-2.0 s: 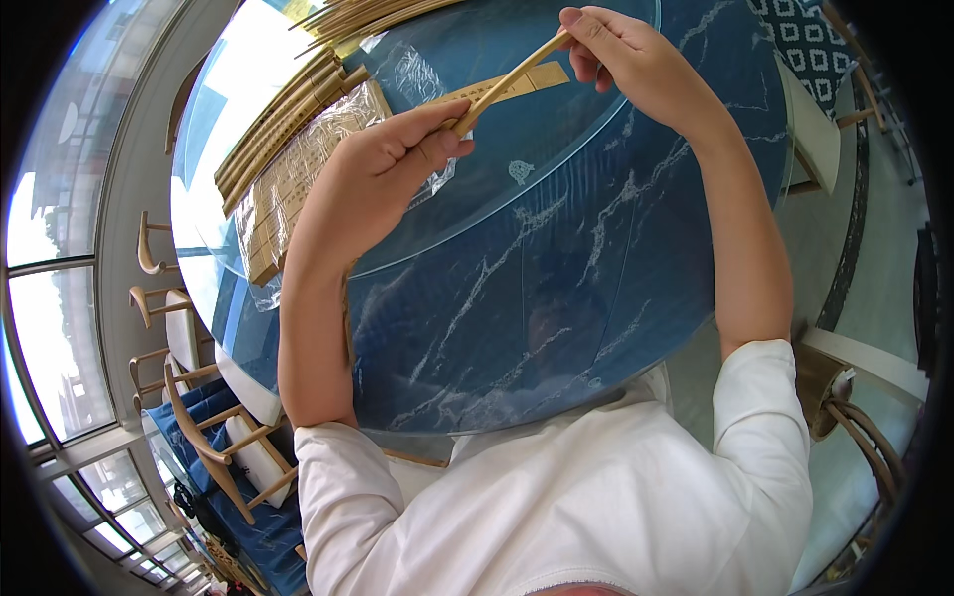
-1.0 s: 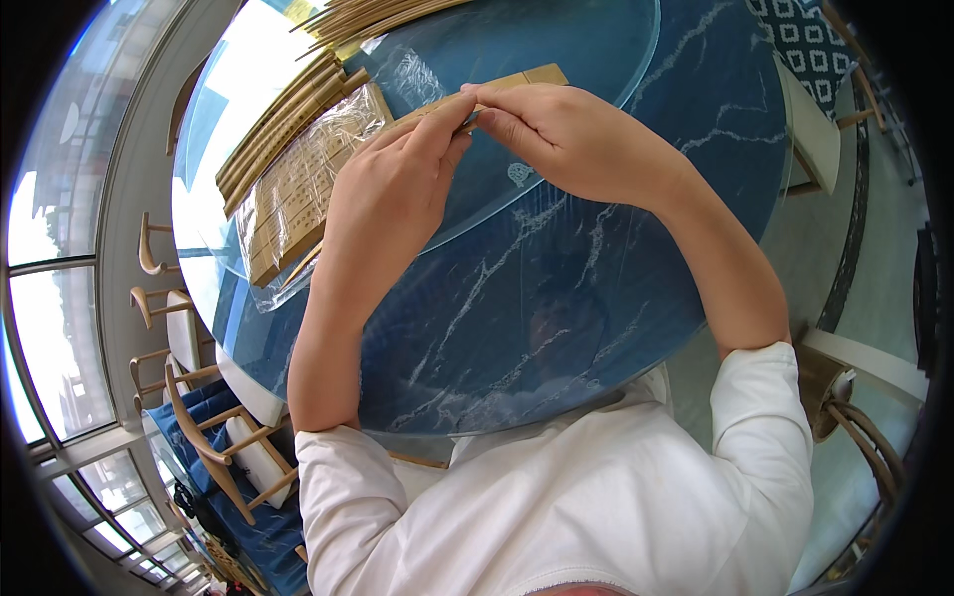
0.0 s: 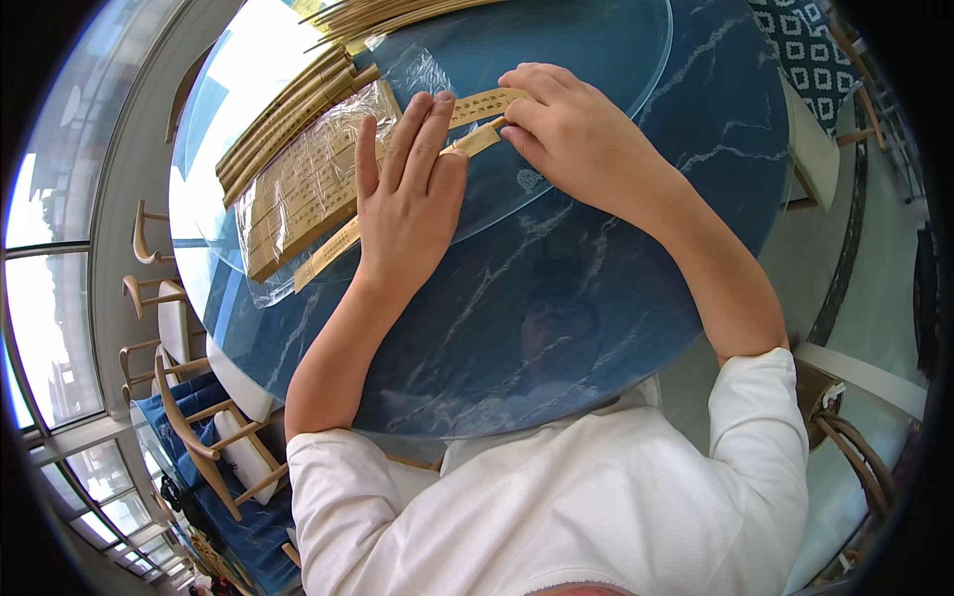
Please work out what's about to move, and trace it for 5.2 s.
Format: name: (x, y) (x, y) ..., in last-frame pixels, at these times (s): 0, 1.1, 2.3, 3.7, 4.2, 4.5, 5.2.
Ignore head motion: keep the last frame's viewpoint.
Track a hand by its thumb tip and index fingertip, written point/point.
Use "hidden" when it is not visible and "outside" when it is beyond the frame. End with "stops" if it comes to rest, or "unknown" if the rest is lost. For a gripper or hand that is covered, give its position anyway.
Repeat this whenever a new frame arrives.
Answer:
yellow printed paper sleeve: (343, 241) (361, 224) (333, 233) (327, 232) (325, 229) (332, 227) (339, 219)
thin incense stick: hidden (465, 8) (570, 18) (536, 50) (518, 63) (507, 81) (476, 127)
left hand: (458, 162)/(454, 163) (471, 156)/(455, 173) (439, 144)/(423, 145) (420, 134)/(411, 134) (420, 133)/(413, 139) (433, 139)/(425, 145) (454, 149)/(445, 148)
right hand: (512, 127)/(519, 117) (582, 0)/outside outside/(682, 2) outside outside/(610, 18) (570, 35)/(570, 36) (491, 147)/(485, 97)

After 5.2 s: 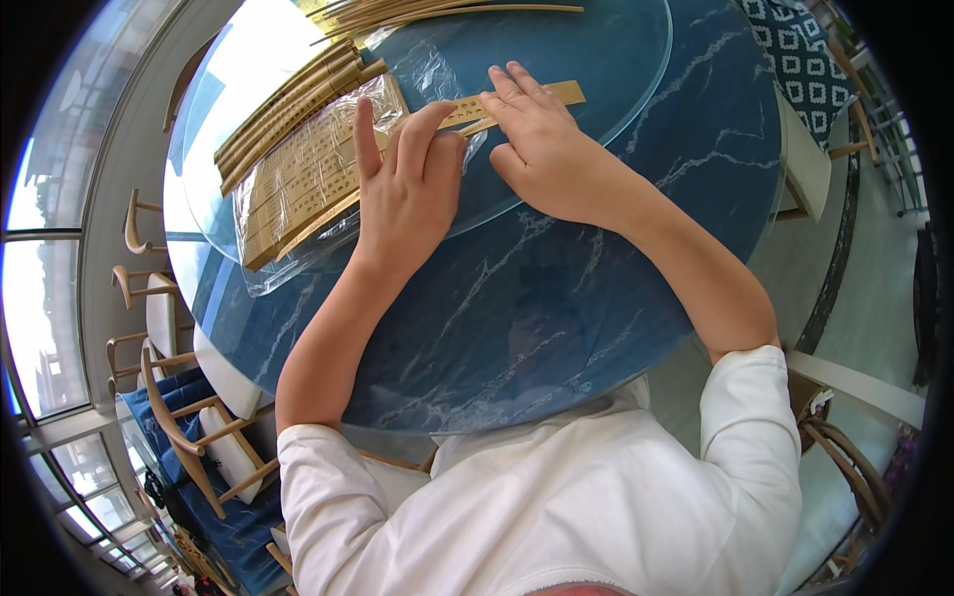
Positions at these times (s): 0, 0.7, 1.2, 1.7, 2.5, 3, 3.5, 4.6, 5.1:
yellow printed paper sleeve: (340, 209) (340, 219) (344, 218) (413, 162) (386, 149) (385, 154) (381, 146) (299, 110) (287, 123)
left hand: (457, 144)/(450, 143) (456, 145)/(448, 143) (466, 152)/(460, 142) (382, 185)/(370, 152) (343, 185)/(343, 156) (352, 181)/(353, 153) (351, 178)/(349, 149) (264, 151)/(254, 134) (431, 174)/(383, 107)
right hand: (494, 144)/(489, 96) (500, 139)/(494, 128) (488, 142)/(482, 124) (524, 104)/(521, 98) (512, 108)/(522, 106) (510, 110)/(507, 100) (507, 99)/(511, 93) (364, 67)/(351, 65) (470, 83)/(434, 33)

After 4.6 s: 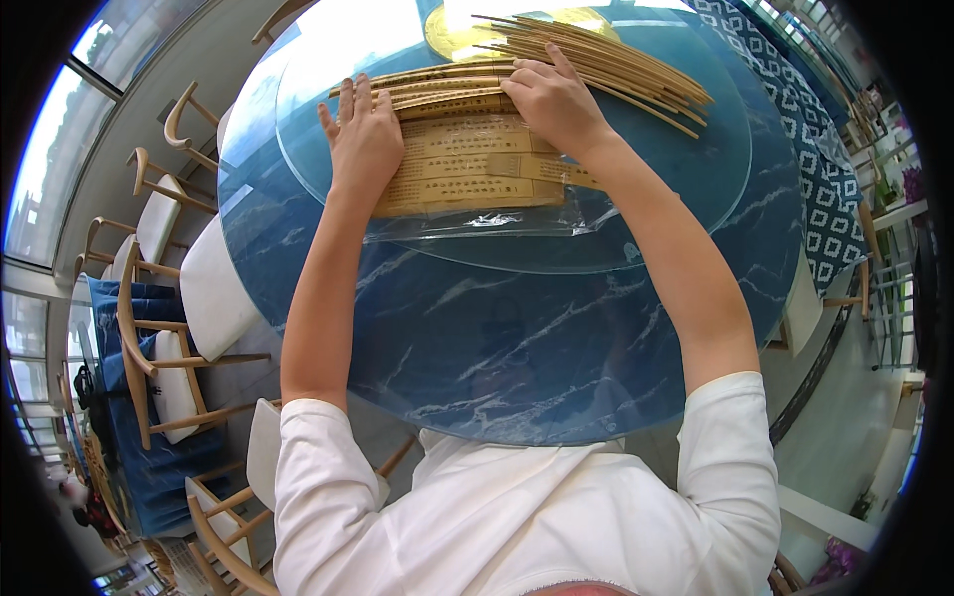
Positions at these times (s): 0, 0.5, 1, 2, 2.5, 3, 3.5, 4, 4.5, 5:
yellow printed paper sleeve: (555, 171) (555, 171) (590, 182) (599, 149) (535, 180) (536, 193) stops
left hand: (386, 113)/(379, 92) (557, 215)/(551, 144) (589, 226)/(587, 171) (579, 190)/(570, 110) (495, 190)/(522, 156) (547, 215)/(547, 178) (536, 209)/(537, 179) (534, 213)/(538, 172) (535, 211)/(537, 181) (535, 211)/(538, 181)
right hand: (516, 93)/(506, 85) (616, 161)/(614, 111) (638, 206)/(644, 163) (661, 198)/(685, 153) (607, 208)/(612, 167) (597, 214)/(592, 177) (604, 224)/(619, 157) (625, 226)/(661, 150) (626, 228)/(657, 157) (624, 230)/(655, 162)

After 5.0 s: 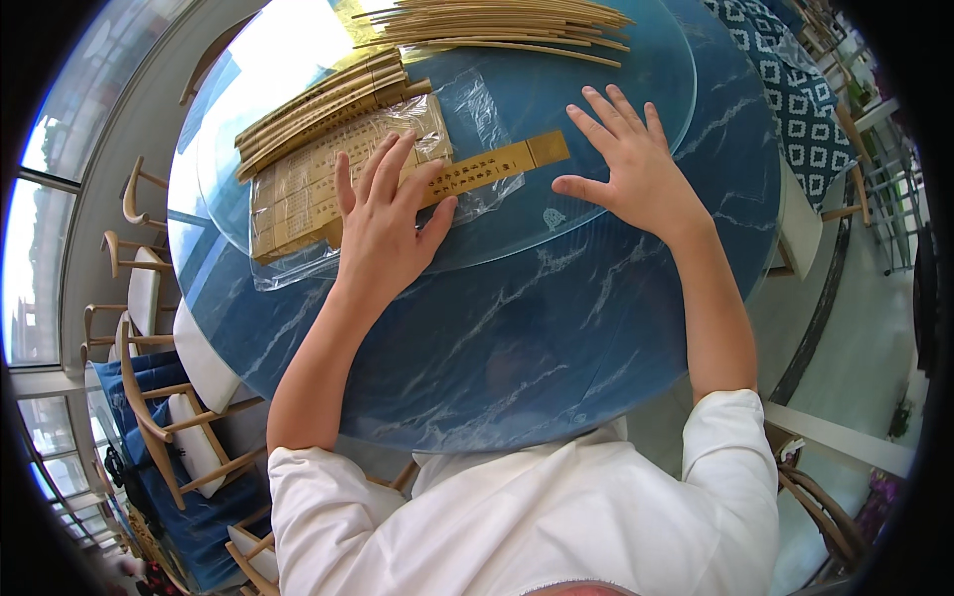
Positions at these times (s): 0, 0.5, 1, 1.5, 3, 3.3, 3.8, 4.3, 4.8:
yellow printed paper sleeve: (453, 179) (453, 178) (456, 178) (459, 178) (469, 166) (483, 162) (475, 123) stops
thin incense stick: (522, 46) (522, 46) (522, 46) (522, 46) (574, 74) (595, 94) (599, 107) (591, 103) (587, 106)
right hand: (554, 193)/(576, 106) (557, 188)/(580, 106) (564, 161)/(584, 105) (605, 105)/(602, 88) (670, 92)/(662, 87) (690, 106)/(682, 104) (705, 111)/(692, 104) (702, 109)/(686, 100) (696, 108)/(680, 99)

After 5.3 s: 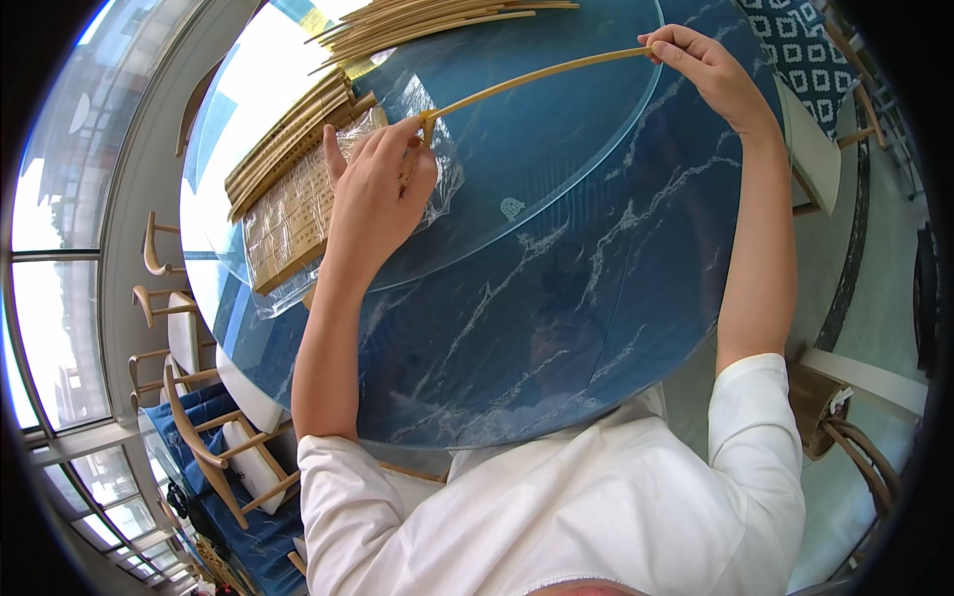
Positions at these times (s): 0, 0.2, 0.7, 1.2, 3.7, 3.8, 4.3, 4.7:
yellow printed paper sleeve: (428, 133) (423, 144) (414, 129) (404, 129) (266, 426) (270, 420) (286, 400) (284, 396)
thin incense stick: (538, 74) (541, 75) (538, 82) (530, 74) hidden (290, 278) (316, 255) (321, 247)
left hand: (424, 153)/(421, 125) (432, 154)/(425, 126) (421, 143)/(417, 121) (410, 145)/(411, 125) (279, 427)/(271, 435) (284, 423)/(275, 428) (297, 391)/(289, 384) (297, 385)/(290, 388)

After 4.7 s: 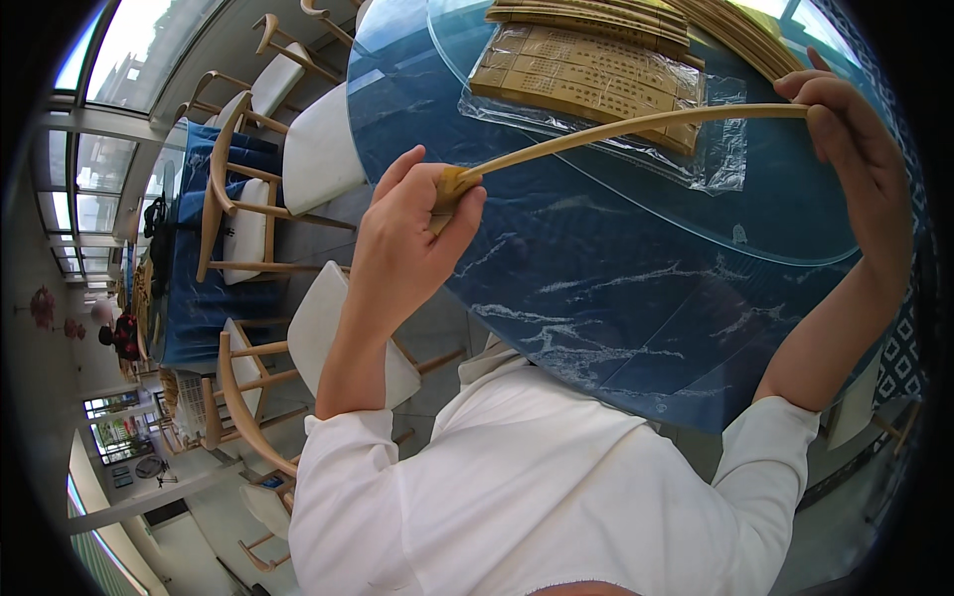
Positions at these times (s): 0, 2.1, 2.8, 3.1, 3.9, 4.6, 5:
yellow printed paper sleeve: (449, 191) (510, 246) hidden hidden (612, 204) (602, 209) (599, 213)
thin incense stick: (641, 122) hidden hidden (664, 200) (783, 242) (777, 249) (775, 247)
left hand: (475, 193)/(462, 189) (506, 264)/(491, 265) (506, 266)/(486, 277) (514, 263)/(501, 264) (616, 204)/(605, 203) (607, 208)/(597, 208) (608, 212)/(598, 212)

